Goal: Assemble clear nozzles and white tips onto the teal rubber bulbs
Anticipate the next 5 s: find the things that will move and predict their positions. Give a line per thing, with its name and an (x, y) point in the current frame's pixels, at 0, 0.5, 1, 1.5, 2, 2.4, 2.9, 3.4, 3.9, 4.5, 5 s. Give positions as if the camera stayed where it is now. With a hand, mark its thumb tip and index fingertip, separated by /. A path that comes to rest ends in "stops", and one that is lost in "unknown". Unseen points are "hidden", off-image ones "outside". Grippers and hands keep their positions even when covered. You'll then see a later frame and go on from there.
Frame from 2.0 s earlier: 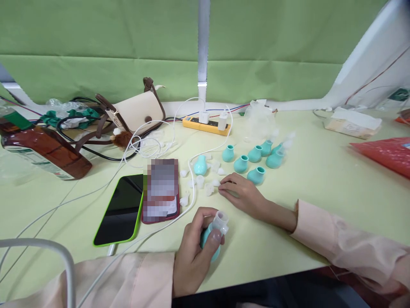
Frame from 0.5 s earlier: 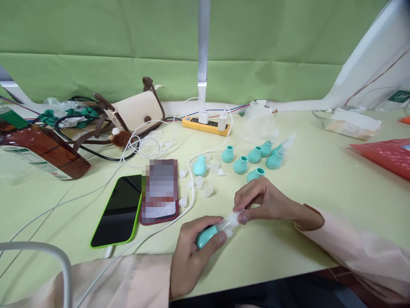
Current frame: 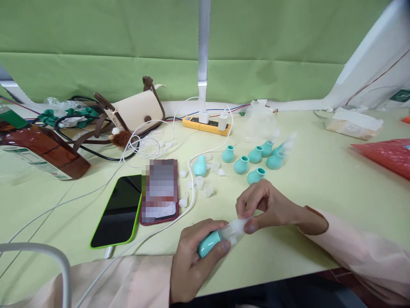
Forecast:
teal bulb with clear nozzle: (211, 243) (251, 206) (290, 171) (292, 163) stops
white cone tip: (239, 226) (276, 185) (303, 155) (307, 148) stops
clear plastic nozzle: (209, 190) (209, 190) (209, 190) (209, 190) (209, 190) (209, 190) (212, 190) (216, 212) (210, 212) (210, 211) (223, 233)
left hand: (226, 241)/(228, 228) (230, 251)/(239, 234) (226, 243)/(238, 240) (224, 241)/(238, 242) (225, 242)/(239, 243) (224, 243)/(238, 244) (223, 237)/(233, 236) (222, 222)/(215, 209) (208, 211)/(213, 207) (214, 214)/(213, 205) (226, 240)/(223, 237)

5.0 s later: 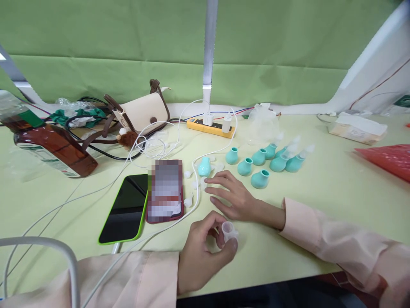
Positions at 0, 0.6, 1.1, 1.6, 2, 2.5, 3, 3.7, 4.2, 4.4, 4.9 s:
clear plastic nozzle: (229, 232) (231, 235) (223, 219) (221, 213) (222, 213) (221, 215) (223, 218) (223, 220) (224, 222) (223, 222) (221, 218)
small white valve plug: hidden hidden (207, 180) (228, 212) (227, 211) (227, 214) (228, 220) (234, 221) (234, 222) (233, 222) (233, 218)
left hand: (231, 238)/(229, 236) (233, 243)/(232, 240) (228, 225)/(226, 221) (223, 214)/(220, 207) (227, 215)/(225, 208) (229, 218)/(226, 208) (229, 222)/(229, 209) (231, 222)/(231, 213) (235, 226)/(232, 223) (234, 225)/(232, 221) (231, 221)/(230, 209)
right hand: (213, 197)/(206, 194) (201, 189)/(202, 188) (208, 184)/(206, 184) (230, 212)/(225, 209) (229, 217)/(224, 209) (228, 224)/(222, 211) (230, 225)/(224, 215) (235, 220)/(228, 220) (236, 222)/(228, 223) (236, 223)/(227, 223) (233, 221)/(222, 213)

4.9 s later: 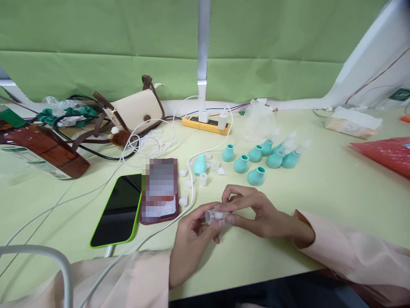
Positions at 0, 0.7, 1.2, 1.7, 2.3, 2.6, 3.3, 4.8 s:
clear plastic nozzle: (216, 217) (217, 217) (217, 219) (218, 222) (214, 215) (205, 213) (211, 221) (207, 224)
teal rubber bulb: (256, 176) (256, 176) (256, 176) (256, 176) (256, 176) (256, 176) (238, 219) (226, 226)
left hand: (226, 221)/(225, 208) (227, 219)/(229, 217) (231, 227)/(230, 219) (233, 232)/(227, 226) (224, 220)/(224, 216) (211, 211)/(216, 205) (214, 212)/(212, 218) (204, 206)/(201, 220)
right hand: (228, 221)/(216, 213) (227, 220)/(227, 217) (227, 227)/(229, 224) (219, 188)/(210, 167) (268, 162)/(306, 130) (250, 181)/(253, 170) (232, 227)/(227, 210) (215, 242)/(220, 226)

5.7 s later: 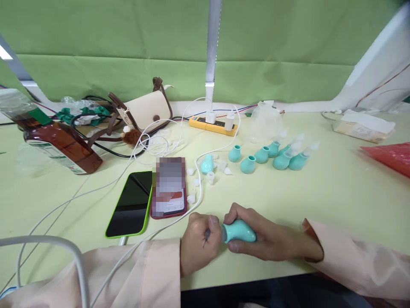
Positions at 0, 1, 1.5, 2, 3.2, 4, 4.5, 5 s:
clear plastic nozzle: hidden hidden (220, 202) (223, 204) (232, 216) (230, 213) (251, 213) (278, 160)
small white valve plug: hidden hidden (227, 200) hidden (235, 222) (235, 218) (257, 216) hidden
teal rubber bulb: (239, 232) (236, 226) (235, 214) (221, 221) (214, 225) (214, 225) (240, 227) (267, 169)
white cone tip: (228, 171) (228, 171) (228, 171) (227, 170) (243, 207) (240, 204) (258, 204) (284, 154)
left hand: (218, 218)/(210, 245) (214, 208)/(206, 231) (229, 213)/(225, 209) (222, 213)/(222, 209) (231, 223)/(231, 214) (231, 222)/(235, 214) (232, 223)/(235, 207) (225, 220)/(234, 219)
right hand: (233, 249)/(232, 232) (227, 239)/(227, 226) (233, 228)/(229, 203) (229, 179)/(224, 174) (248, 212)/(238, 207) (244, 210)/(238, 208) (262, 202)/(258, 199) (288, 151)/(289, 150)

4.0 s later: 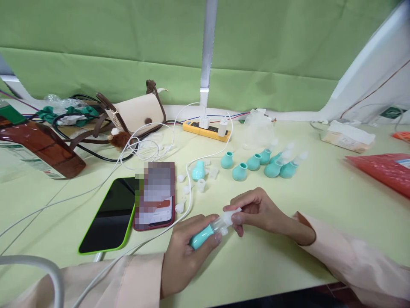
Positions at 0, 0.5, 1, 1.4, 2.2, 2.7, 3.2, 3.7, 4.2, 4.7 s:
clear plastic nozzle: (220, 224) (241, 225) (269, 169) stops
small white valve plug: (224, 231) (247, 229) hidden hidden hidden hidden hidden hidden hidden hidden
teal rubber bulb: (202, 237) (229, 240) (258, 177) (265, 176) (262, 174) stops
white cone tip: (229, 216) (248, 216) (275, 163) (275, 159) stops
teal rubber bulb: (198, 171) (198, 171) (198, 171) (198, 171) (198, 171) (203, 175) (204, 175) (213, 203) (203, 199) (202, 199)
left hand: (219, 235)/(224, 226) (221, 237)/(224, 218) (214, 233)/(223, 232) (213, 233)/(225, 235) (214, 234)/(223, 240) (213, 233)/(223, 238) (214, 232)/(221, 236) (213, 220)/(204, 208) (204, 211)/(197, 189) (202, 210)/(194, 191)
right hand: (234, 223)/(227, 220) (252, 214)/(248, 211) (278, 161)/(280, 159) (275, 155)/(280, 155) (199, 195)/(196, 164) (207, 189)/(202, 183) (206, 187)/(205, 166) (215, 214)/(216, 196) (227, 205)/(221, 200) (193, 247)/(193, 236)

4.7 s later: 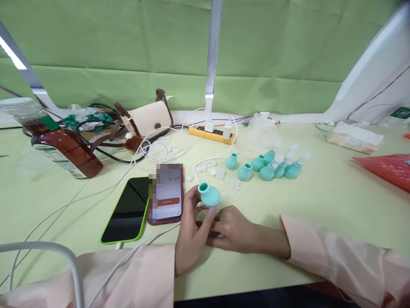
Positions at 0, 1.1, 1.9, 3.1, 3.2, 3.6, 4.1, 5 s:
teal rubber bulb: (209, 195) (213, 204) (215, 199) stops
clear plastic nozzle: (236, 186) (235, 186) (230, 221) (223, 215) (223, 215) (223, 213) (224, 213) (227, 218)
left hand: (210, 206)/(202, 188) (214, 212)/(217, 195) (223, 233)/(224, 214) (223, 218)/(221, 206) (223, 219)/(222, 206) (226, 220)/(225, 204) (227, 221)/(230, 207) (223, 219)/(234, 212)
right hand: (202, 241)/(202, 232) (241, 190)/(231, 181) (236, 236)/(222, 222) (233, 216)/(227, 215) (233, 216)/(226, 215) (230, 219)/(227, 216) (231, 223)/(228, 221) (230, 229)/(229, 218)

